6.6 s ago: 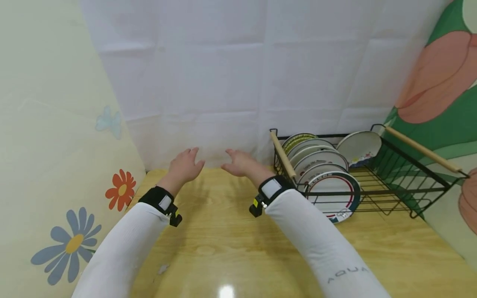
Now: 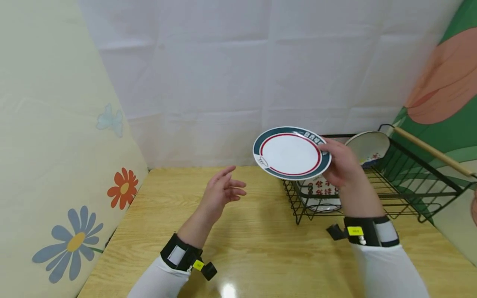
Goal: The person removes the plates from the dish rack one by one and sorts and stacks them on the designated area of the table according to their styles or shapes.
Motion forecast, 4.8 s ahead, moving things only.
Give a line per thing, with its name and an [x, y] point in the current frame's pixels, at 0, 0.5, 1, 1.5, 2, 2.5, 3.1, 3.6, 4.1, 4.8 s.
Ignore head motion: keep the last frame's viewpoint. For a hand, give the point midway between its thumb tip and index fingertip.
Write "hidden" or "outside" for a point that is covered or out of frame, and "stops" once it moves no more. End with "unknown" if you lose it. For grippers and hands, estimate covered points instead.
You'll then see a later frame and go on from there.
white plate with teal rim and red ring: [291, 153] [277, 160] [260, 168] [250, 175] [251, 177] [251, 176] [245, 166] [225, 156] [200, 153] [172, 167]
left hand: [243, 170] [238, 164] [236, 164] [231, 164] [235, 172] [233, 173] [231, 168] [215, 160] [194, 160] [168, 175]
right hand: [323, 139] [315, 147] [299, 154] [290, 161] [290, 160] [290, 159] [290, 156] [286, 159] [278, 164] [259, 185]

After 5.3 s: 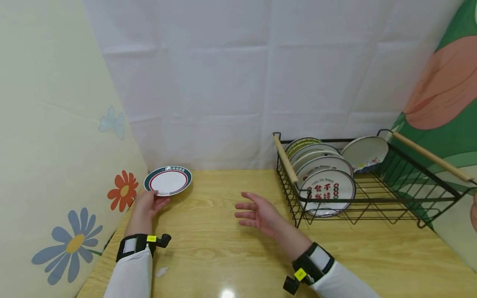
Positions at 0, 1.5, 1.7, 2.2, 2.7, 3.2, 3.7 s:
left hand: [164, 190] [162, 195] [164, 197] [164, 199] [152, 182] [166, 164] [187, 158]
right hand: [254, 194] [251, 200] [251, 201] [251, 201] [247, 196] [265, 169] [311, 142]

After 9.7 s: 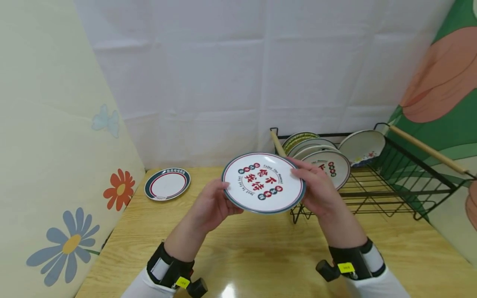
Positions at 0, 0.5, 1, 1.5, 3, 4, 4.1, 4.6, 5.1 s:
white plate with red Chinese characters: [263, 183] [260, 179] [247, 169] [224, 157] [167, 170] [162, 181] stops
left hand: [246, 180] [244, 178] [233, 171] [215, 164] [166, 177] [161, 188] [161, 189] [160, 190] [158, 193]
right hand: [298, 163] [300, 158] [294, 159] [282, 164] [236, 189] [230, 197] stops

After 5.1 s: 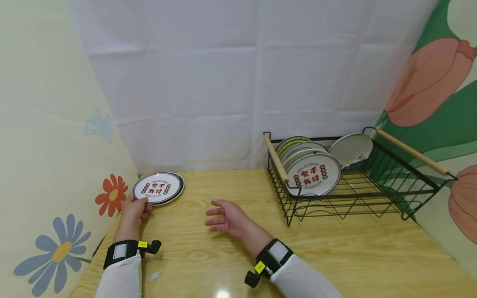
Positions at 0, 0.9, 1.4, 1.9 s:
left hand: [152, 198] [145, 197] [145, 179] [166, 167]
right hand: [222, 203] [224, 203] [224, 189] [238, 158]

